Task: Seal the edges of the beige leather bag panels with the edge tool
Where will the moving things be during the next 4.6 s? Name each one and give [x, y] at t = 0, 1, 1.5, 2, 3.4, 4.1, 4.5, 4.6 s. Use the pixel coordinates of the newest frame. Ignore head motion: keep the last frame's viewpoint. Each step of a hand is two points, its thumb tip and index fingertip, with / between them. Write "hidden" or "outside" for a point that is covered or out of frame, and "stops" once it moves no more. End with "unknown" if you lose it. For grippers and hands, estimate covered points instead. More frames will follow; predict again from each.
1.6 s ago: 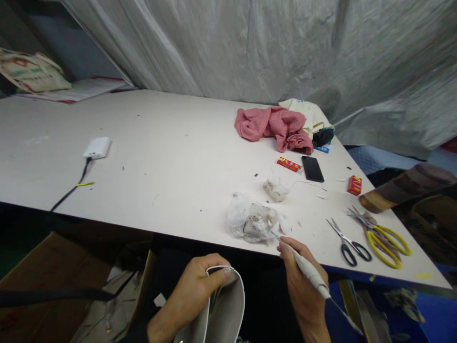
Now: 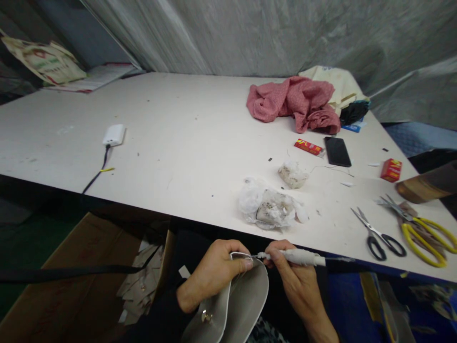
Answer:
white-wrapped edge tool: [300, 257] [319, 269] [324, 243] [335, 253] [297, 308] [289, 296] [312, 328] [310, 334]
beige leather bag: [234, 301] [238, 295] [230, 294] [228, 300] [231, 310] [210, 328] [168, 308] [165, 306]
left hand: [254, 263]/[252, 265] [252, 263]/[245, 266] [241, 257]/[235, 259] [243, 263]/[236, 262] [245, 265]/[239, 265] [229, 255]/[224, 256] [104, 262]/[102, 251] [95, 275]/[95, 264]
right hand: [271, 250]/[267, 259] [289, 249]/[279, 254] [298, 224]/[292, 223] [301, 229]/[293, 229] [259, 291]/[254, 289] [268, 267]/[263, 265] [281, 280]/[277, 277] [279, 285]/[274, 282]

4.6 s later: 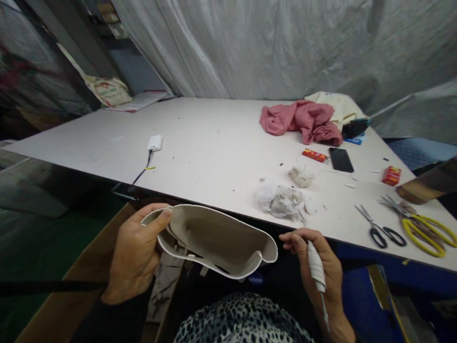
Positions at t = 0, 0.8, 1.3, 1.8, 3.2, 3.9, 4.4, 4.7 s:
white-wrapped edge tool: [316, 266] [249, 260] [250, 255] [266, 263] [268, 235] [327, 224] [317, 222] [332, 225]
beige leather bag: [214, 242] [206, 250] [206, 252] [199, 256] [213, 270] [253, 249] [254, 248] [252, 251]
left hand: [180, 211]/[173, 210] [174, 242]/[170, 244] [176, 251]/[172, 258] unknown
right hand: [292, 236]/[289, 238] [235, 254]/[243, 248] [244, 248]/[246, 243] [243, 250]/[257, 247] [257, 222]/[260, 218] [305, 209]/[302, 210] [298, 208]/[295, 209] [304, 212]/[299, 216]

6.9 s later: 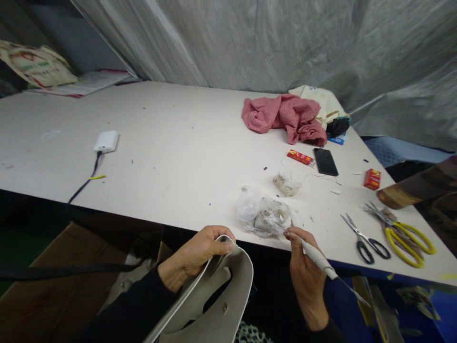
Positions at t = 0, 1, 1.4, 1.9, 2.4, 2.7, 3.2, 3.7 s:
white-wrapped edge tool: [317, 258] [289, 255] [282, 252] [261, 305] [228, 286] [215, 304] [205, 331] outside
beige leather bag: [216, 295] [219, 301] [218, 303] [207, 311] [195, 341] outside outside outside
left hand: [240, 250]/[232, 246] [244, 251]/[238, 249] [241, 248]/[234, 248] [229, 248]/[221, 248] [215, 261]/[211, 264] [198, 277]/[197, 272] [185, 313]/[183, 323] [162, 300]/[177, 288]
right hand: [292, 236]/[287, 234] [261, 246]/[256, 253] [256, 244]/[249, 249] [234, 272]/[226, 264] [209, 278]/[214, 270] [195, 301]/[194, 281] [189, 314]/[190, 322] [231, 321]/[239, 316]

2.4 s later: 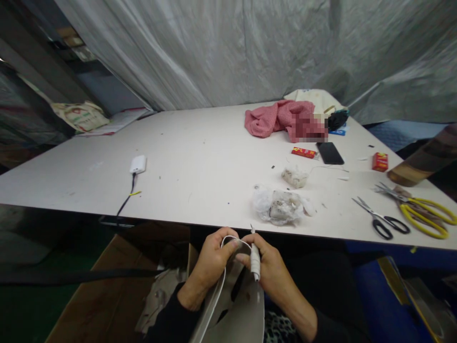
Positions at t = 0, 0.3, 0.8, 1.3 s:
white-wrapped edge tool: [255, 260] [246, 275] [241, 291] [292, 294]
beige leather bag: [234, 300] [223, 321] outside outside
left hand: [241, 241]/[238, 245] [230, 253]/[228, 250] [224, 276]/[224, 283] [206, 264]/[215, 261]
right hand: [238, 253]/[241, 249] [230, 273]/[226, 257] [227, 280]/[229, 284] [260, 273]/[267, 276]

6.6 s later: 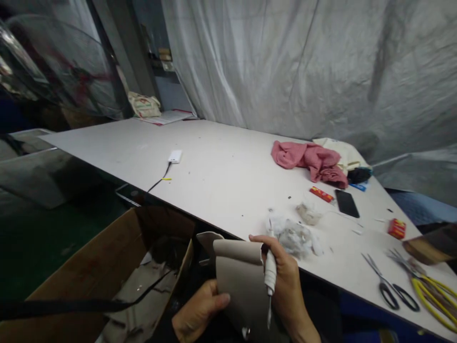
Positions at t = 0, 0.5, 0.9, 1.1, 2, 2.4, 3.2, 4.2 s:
white-wrapped edge tool: [271, 272] [265, 268] [248, 283] [244, 285] [246, 287] [259, 277] [339, 268] [318, 267]
beige leather bag: [240, 289] [212, 284] [206, 308] [206, 313] [210, 314] [235, 293] [264, 278] [263, 291]
left hand: [229, 290]/[239, 282] [201, 227]/[203, 232] [199, 257]/[192, 262] [200, 261]/[194, 267] [236, 280]/[246, 261] [242, 262]/[248, 264] [265, 259]/[263, 267] [268, 266]/[270, 270]
right hand: [259, 257]/[251, 241] [244, 255]/[254, 257] [225, 279]/[231, 264] [228, 276]/[230, 268] [236, 265]/[232, 270] [249, 259]/[244, 258] [314, 248]/[312, 247] [297, 255]/[291, 260]

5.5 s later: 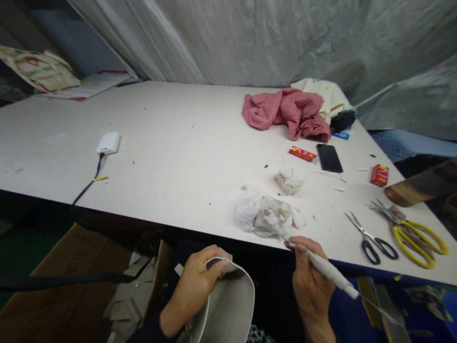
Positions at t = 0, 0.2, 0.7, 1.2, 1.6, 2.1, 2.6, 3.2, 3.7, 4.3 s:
white-wrapped edge tool: [328, 270] [325, 257] [307, 245] [265, 270] [258, 269] [251, 256] outside [290, 321] [290, 329] [237, 316]
beige leather bag: [226, 305] [208, 300] [192, 311] [196, 326] [198, 327] [198, 329] outside outside [165, 322] [178, 311]
left hand: [229, 262]/[229, 270] [215, 250]/[212, 256] [205, 255]/[201, 257] [212, 268]/[207, 274] [211, 272]/[210, 275] [213, 272]/[211, 275] [214, 277]/[210, 279] [197, 263]/[193, 270] [100, 286]/[95, 276] [125, 317]/[124, 312]
right hand: [296, 244]/[288, 243] [297, 234]/[291, 233] [285, 231]/[284, 229] [231, 264]/[227, 276] [225, 264]/[223, 275] [225, 257]/[222, 268] [222, 315]/[216, 312] [254, 281]/[247, 278] [261, 289]/[262, 282] [219, 312]/[230, 306]

